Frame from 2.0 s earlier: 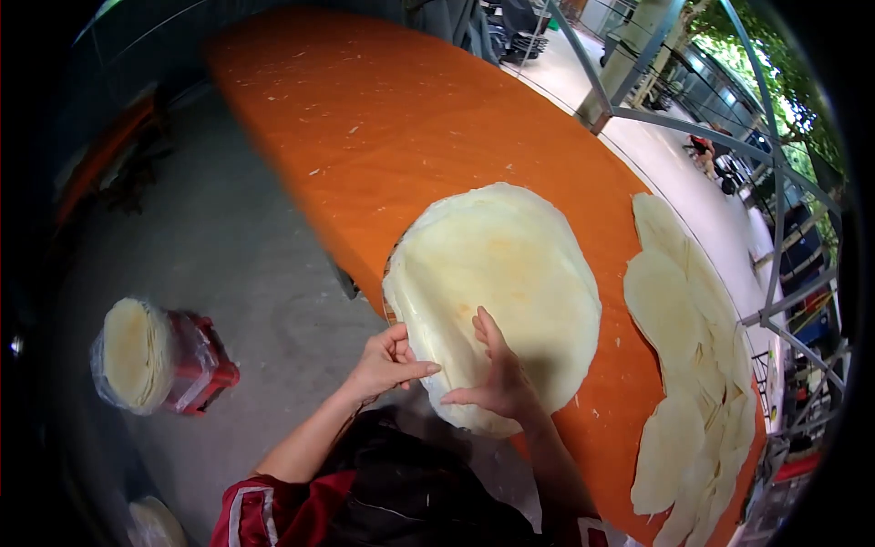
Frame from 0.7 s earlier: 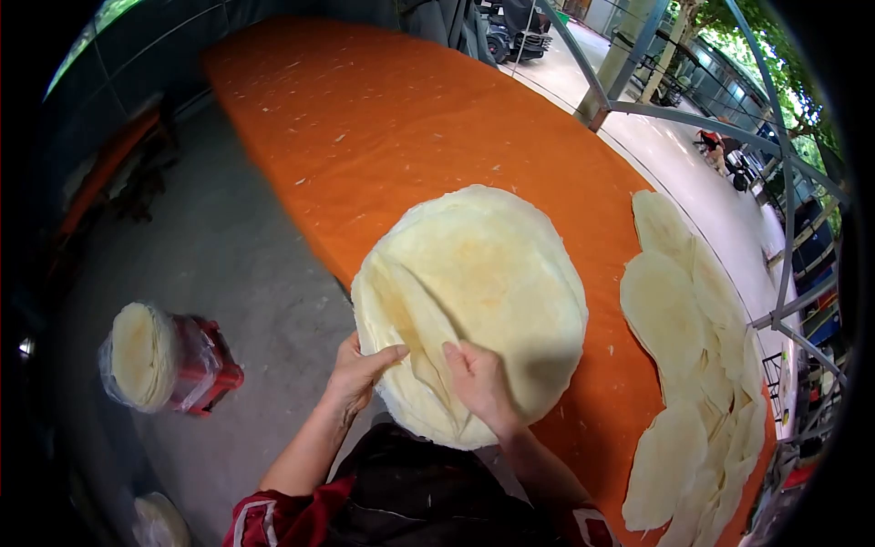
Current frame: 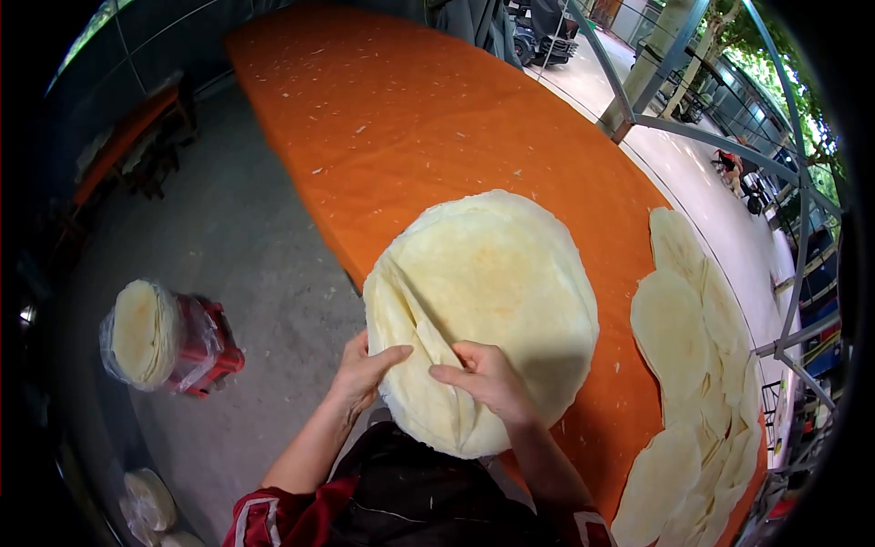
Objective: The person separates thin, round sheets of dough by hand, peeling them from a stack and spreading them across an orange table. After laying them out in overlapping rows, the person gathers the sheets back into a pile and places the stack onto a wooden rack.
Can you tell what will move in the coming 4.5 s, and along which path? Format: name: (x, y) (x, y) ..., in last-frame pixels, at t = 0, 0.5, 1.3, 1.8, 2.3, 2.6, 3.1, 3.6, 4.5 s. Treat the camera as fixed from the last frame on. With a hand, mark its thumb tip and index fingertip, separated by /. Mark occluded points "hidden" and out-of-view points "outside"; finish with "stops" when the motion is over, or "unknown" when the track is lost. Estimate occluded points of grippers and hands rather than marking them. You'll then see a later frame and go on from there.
thin round dough sheet: (488, 308) (552, 308) (647, 409) stops
thin round dough sheet: hidden hidden (503, 306) (497, 309) (499, 307) (496, 309) (586, 254) (641, 290) (641, 290)
thin round dough sheet: hidden hidden hidden hidden hidden hidden hidden (540, 308) (632, 316)
left hand: (408, 346)/(403, 328) (388, 357)/(385, 333) (463, 323)/(446, 286) (467, 348)/(439, 290) (465, 352)/(435, 292) (454, 361)/(429, 302) (396, 360)/(391, 339) (459, 355)/(442, 306) (379, 324)/(396, 318)
right hand: (441, 368)/(440, 358) (574, 344)/(576, 316) (482, 406)/(541, 315) (463, 385)/(496, 316) (468, 378)/(471, 344) (485, 368)/(485, 348) (674, 249)/(657, 220) (635, 309)/(654, 287) (688, 375)/(686, 357)

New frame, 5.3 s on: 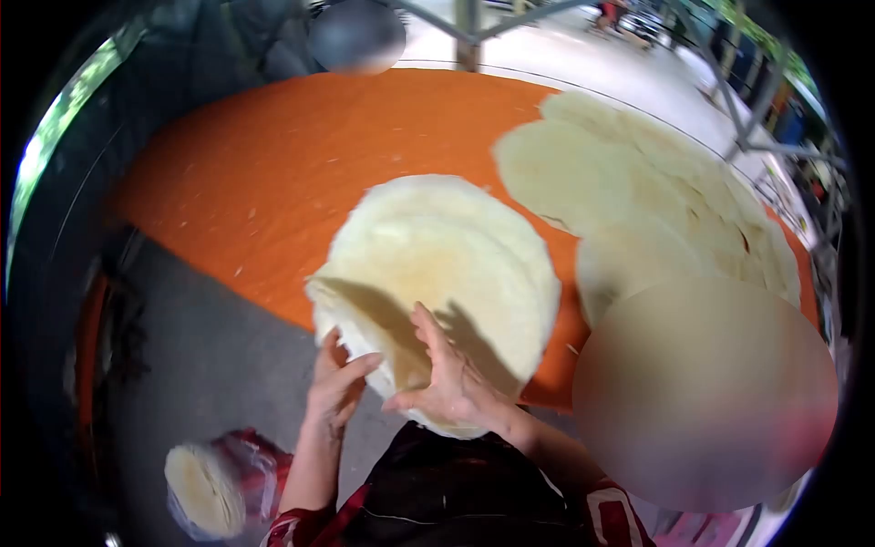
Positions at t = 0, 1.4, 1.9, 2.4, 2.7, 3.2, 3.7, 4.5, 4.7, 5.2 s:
thin round dough sheet: (437, 301) (736, 373) (712, 385) (712, 385) (712, 385) (712, 385) (712, 385) hidden hidden hidden
thin round dough sheet: hidden hidden (435, 298) (539, 178) (439, 268) (423, 295) (457, 305) (677, 349) (628, 358) (621, 368)
thin round dough sheet: hidden hidden hidden hidden (401, 349) (388, 331) (371, 355) (279, 369) (307, 338) (600, 191)
left hand: (375, 360)/(353, 320) (313, 397)/(312, 371) (364, 366)/(358, 343) (321, 365)/(336, 352) (308, 346)/(330, 337) (327, 358)/(336, 350) (287, 363)/(294, 345) (188, 316)/(177, 323) (186, 224)/(207, 223) (633, 82)/(640, 105)
right hand: (397, 407)/(429, 312) (719, 385)/(722, 379) (424, 368)/(424, 349) (604, 143)/(594, 142) (417, 328)/(396, 291) (368, 355)/(378, 341) (499, 307)/(488, 278) (749, 269)/(741, 272) (698, 360)/(694, 356) (693, 381)/(699, 371)

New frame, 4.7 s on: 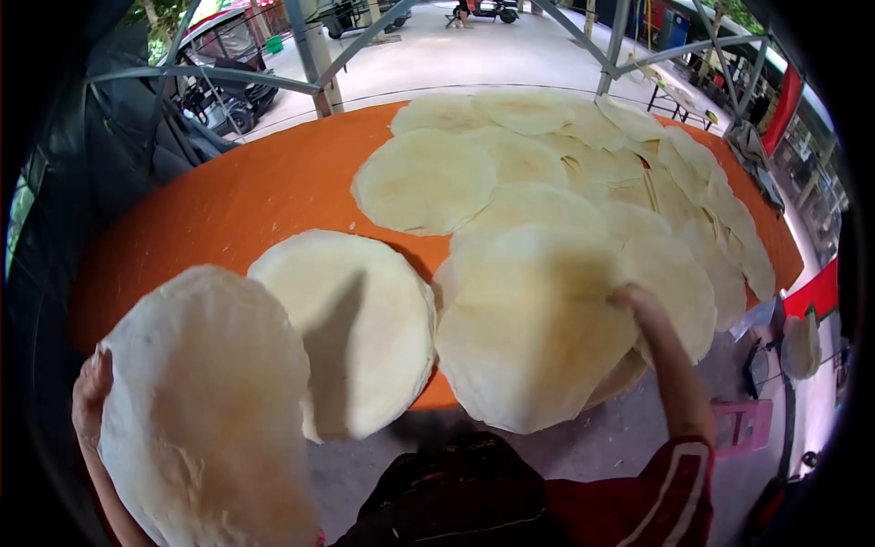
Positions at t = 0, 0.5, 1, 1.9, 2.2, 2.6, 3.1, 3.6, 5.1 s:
stack of round dough sheets: (350, 332) (350, 332) (350, 332) (240, 326) (229, 327) stops
thin round dough sheet: (205, 410) (425, 190) (505, 236) (505, 236) (505, 236) (505, 236) (505, 236) hidden hidden
thin round dough sheet: hidden hidden (348, 322) (214, 323) (186, 331) (175, 335) (188, 327) (279, 224) (366, 306)
thin round dough sheet: hidden hidden hidden hidden hidden hidden hidden (205, 328) (228, 306)
left hand: (102, 356)/(114, 352) (346, 97)/(378, 106) (257, 384)/(247, 393) (182, 384)/(185, 390) (178, 392)/(174, 389) (171, 384)/(161, 372) (175, 383)/(173, 378) (172, 382)/(173, 374) (177, 381)/(185, 375)
right hand: (612, 295)/(607, 293) (623, 315)/(625, 303) (459, 337)/(468, 300) (281, 324)/(308, 300) (195, 394)/(180, 349) (191, 401)/(176, 348) (182, 374)/(183, 368) (304, 233)/(321, 219) (186, 320)/(184, 307)

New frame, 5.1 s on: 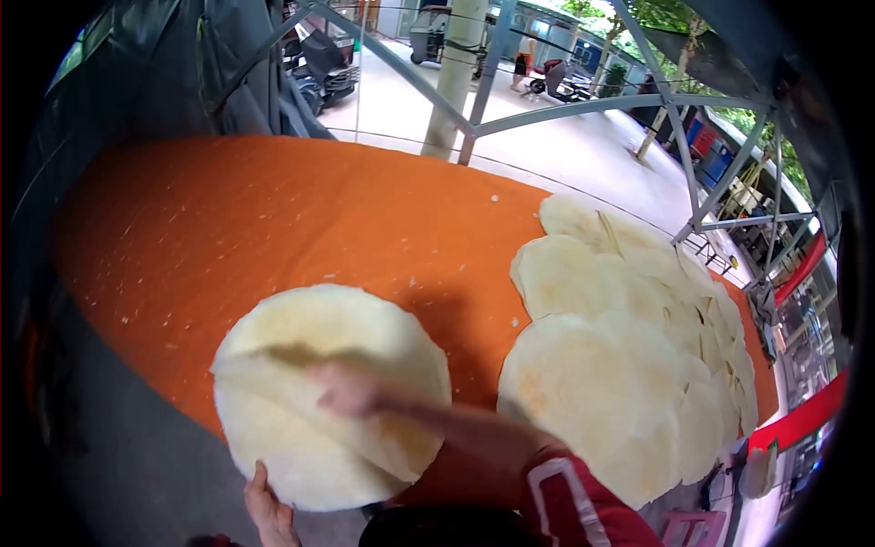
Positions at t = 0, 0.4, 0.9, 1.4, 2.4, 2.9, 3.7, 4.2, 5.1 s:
thin round dough sheet: (332, 362) (489, 200) (491, 216) stops
thin round dough sheet: hidden (337, 387) (329, 369) (481, 278) stops
thin round dough sheet: hidden hidden hidden (333, 392) (222, 370) (213, 370) (237, 362) (326, 269) (456, 397)
left hand: (257, 463)/(261, 449) (254, 461)/(264, 452) (238, 460)/(271, 433) (252, 478)/(278, 473) (158, 432)/(153, 424) (149, 428)/(147, 410) (159, 414)/(159, 406) (154, 404)/(158, 396) (159, 410)/(154, 381)
right hand: (324, 403)/(311, 375) (561, 171)/(566, 162) (325, 430)/(319, 422) (558, 285)/(567, 273) (192, 455)/(179, 393) (172, 440)/(160, 403) (183, 385)/(188, 391) (317, 345)/(320, 322) (172, 423)/(183, 387)

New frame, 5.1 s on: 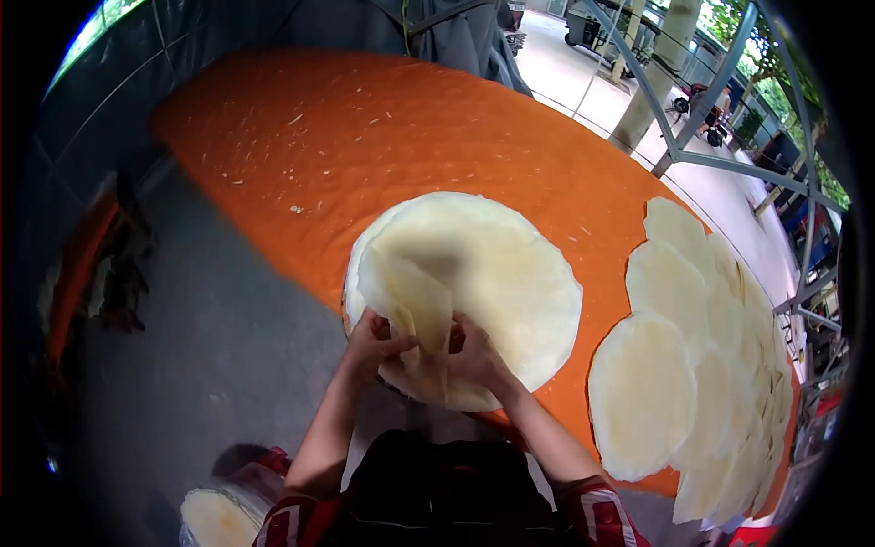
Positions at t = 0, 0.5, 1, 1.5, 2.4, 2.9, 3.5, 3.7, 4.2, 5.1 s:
stack of round dough sheets: (465, 299) (465, 299) (465, 299) (465, 299) (460, 303) (359, 218) (353, 212) stops
thin round dough sheet: (465, 297) (466, 294) (638, 213) (615, 241) stops
thin round dough sheet: hidden hidden (481, 291) (469, 288) (628, 189) stops
thin round dough sheet: hidden hidden hidden hidden (540, 233) (354, 152) (267, 145) (266, 139) (231, 103) (256, 105)
left hand: (415, 339)/(398, 299) (391, 325)/(387, 311) (382, 318)/(388, 310) (376, 297)/(414, 293) (376, 346)/(380, 343) (292, 250)/(291, 254) (273, 218)/(271, 208) (272, 203)/(275, 204) (282, 189)/(289, 176) (282, 187)/(295, 169)
right hand: (427, 357)/(443, 314) (428, 307)/(423, 304) (714, 194)/(707, 195) (416, 333)/(409, 319) (562, 285)/(573, 257) (429, 179)/(450, 167) (274, 238)/(289, 194) (299, 218)/(309, 187) (259, 193)/(294, 159) (293, 191)/(301, 185)

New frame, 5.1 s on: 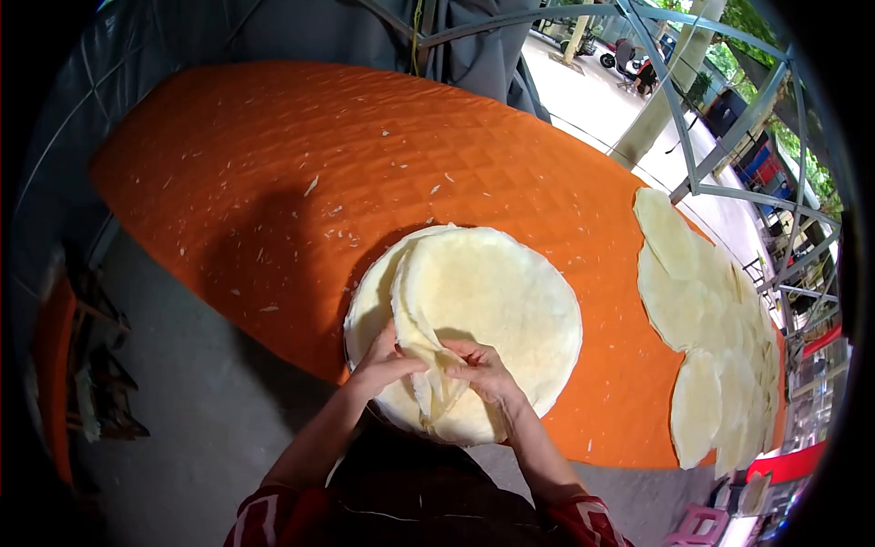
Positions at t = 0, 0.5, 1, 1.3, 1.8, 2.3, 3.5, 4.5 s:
thin round dough sheet: (481, 325) (652, 330) (680, 401) (691, 389) (691, 389) (691, 389) (691, 389) hidden
thin round dough sheet: hidden hidden (503, 332) (504, 328) (585, 301) (637, 327) stops
thin round dough sheet: hidden hidden hidden hidden hidden (481, 329) (649, 393) (588, 388)
left hand: (423, 361)/(416, 319) (392, 343)/(392, 321) (425, 363)/(425, 321) (451, 360)/(444, 322) (395, 344)/(395, 338) (413, 344)/(394, 331) (357, 324)/(363, 320) (322, 324)/(319, 294)
right hand: (447, 367)/(440, 345) (634, 322)/(618, 324) (666, 406)/(681, 405) (462, 356)/(476, 315) (661, 288)/(650, 280) (652, 382)/(655, 374) (610, 427)/(628, 417) (358, 349)/(372, 267)

